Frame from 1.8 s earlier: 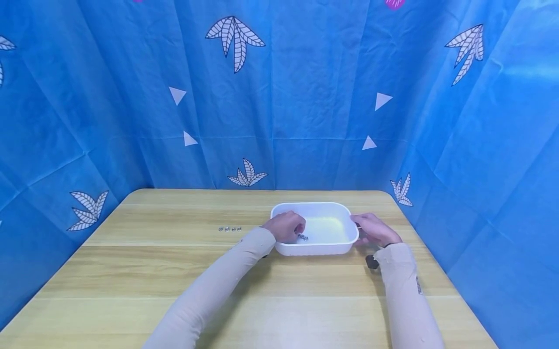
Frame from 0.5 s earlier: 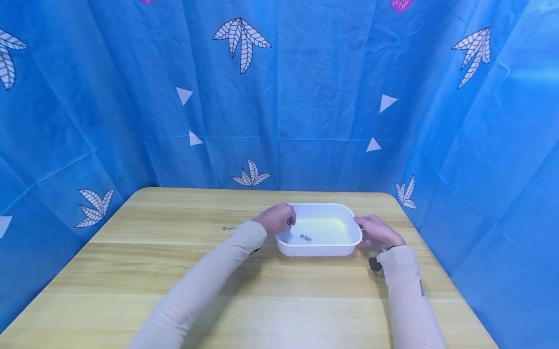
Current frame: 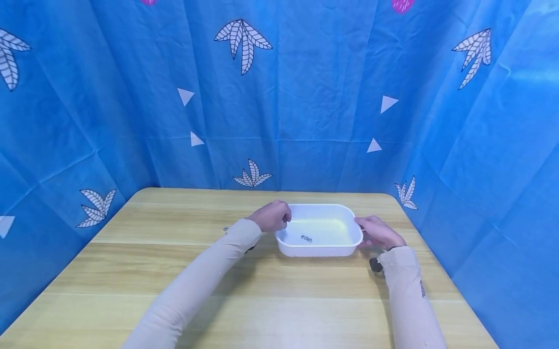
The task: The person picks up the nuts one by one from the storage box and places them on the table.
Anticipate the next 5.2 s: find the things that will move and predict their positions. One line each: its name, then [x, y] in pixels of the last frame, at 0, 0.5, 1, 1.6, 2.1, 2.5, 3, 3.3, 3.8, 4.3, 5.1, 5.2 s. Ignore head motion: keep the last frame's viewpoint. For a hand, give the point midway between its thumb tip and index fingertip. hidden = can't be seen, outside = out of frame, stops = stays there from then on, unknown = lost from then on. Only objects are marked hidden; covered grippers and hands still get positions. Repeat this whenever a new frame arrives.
small metal nut: [285, 221] [280, 215] [264, 215] [239, 220] [225, 228] [222, 231] stops
left hand: [284, 224] [278, 219] [263, 215] [238, 220] [224, 229] [216, 234] [219, 235] [220, 234] [221, 234] [221, 233] [215, 224] [216, 218]

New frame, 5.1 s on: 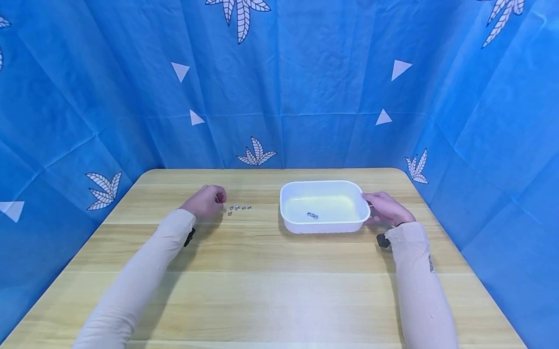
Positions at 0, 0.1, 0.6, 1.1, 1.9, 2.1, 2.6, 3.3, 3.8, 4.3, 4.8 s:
left hand: [220, 206] [220, 200] [240, 187] [261, 189] [299, 208] [304, 212] [308, 215] stops

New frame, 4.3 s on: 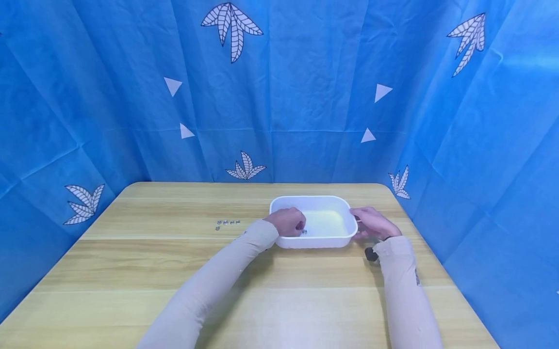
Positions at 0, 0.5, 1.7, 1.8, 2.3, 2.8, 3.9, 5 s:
small metal nut: [300, 231] [301, 231] [299, 230] [297, 228] [292, 222] [287, 216] [270, 212] [237, 219]
left hand: [299, 232] [298, 232] [294, 230] [294, 230] [290, 226] [283, 220] [265, 215] [233, 221]

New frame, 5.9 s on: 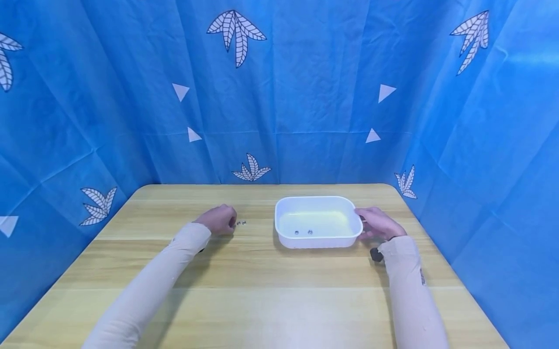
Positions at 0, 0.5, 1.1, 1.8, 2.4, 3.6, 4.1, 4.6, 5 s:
left hand: [228, 230] [228, 231] [225, 221] [240, 204] [280, 212] [307, 232] stops

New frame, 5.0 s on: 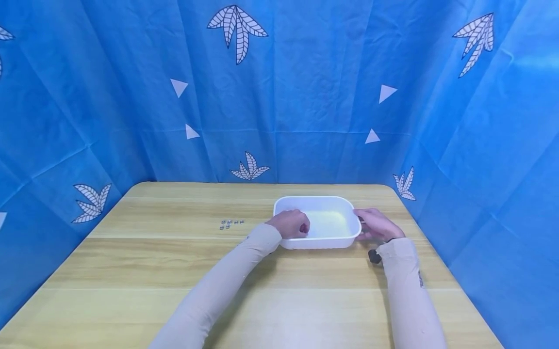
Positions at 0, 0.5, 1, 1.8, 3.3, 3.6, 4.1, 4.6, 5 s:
small metal nut: [306, 232] [304, 232] [303, 233] [302, 233] [300, 231] [298, 230] [291, 224] [285, 219] [280, 216]
left hand: [303, 235] [302, 234] [302, 235] [299, 234] [296, 235] [294, 232] [288, 229] [281, 224] [277, 221]

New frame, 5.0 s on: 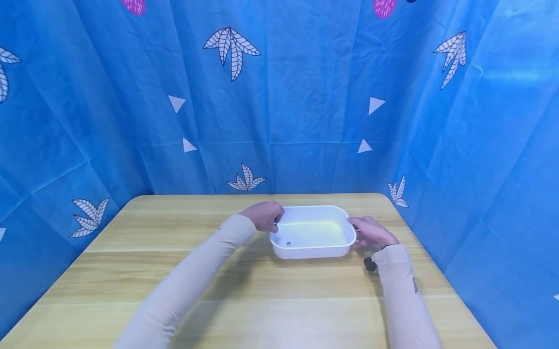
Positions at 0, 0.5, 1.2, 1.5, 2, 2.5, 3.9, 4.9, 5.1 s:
small metal nut: [275, 224] [268, 222] [260, 223] [254, 225] [245, 230] [236, 234] [231, 236] stops
left hand: [273, 229] [266, 226] [255, 227] [250, 228] [241, 232] [229, 237] [233, 221] [281, 227] [287, 233]

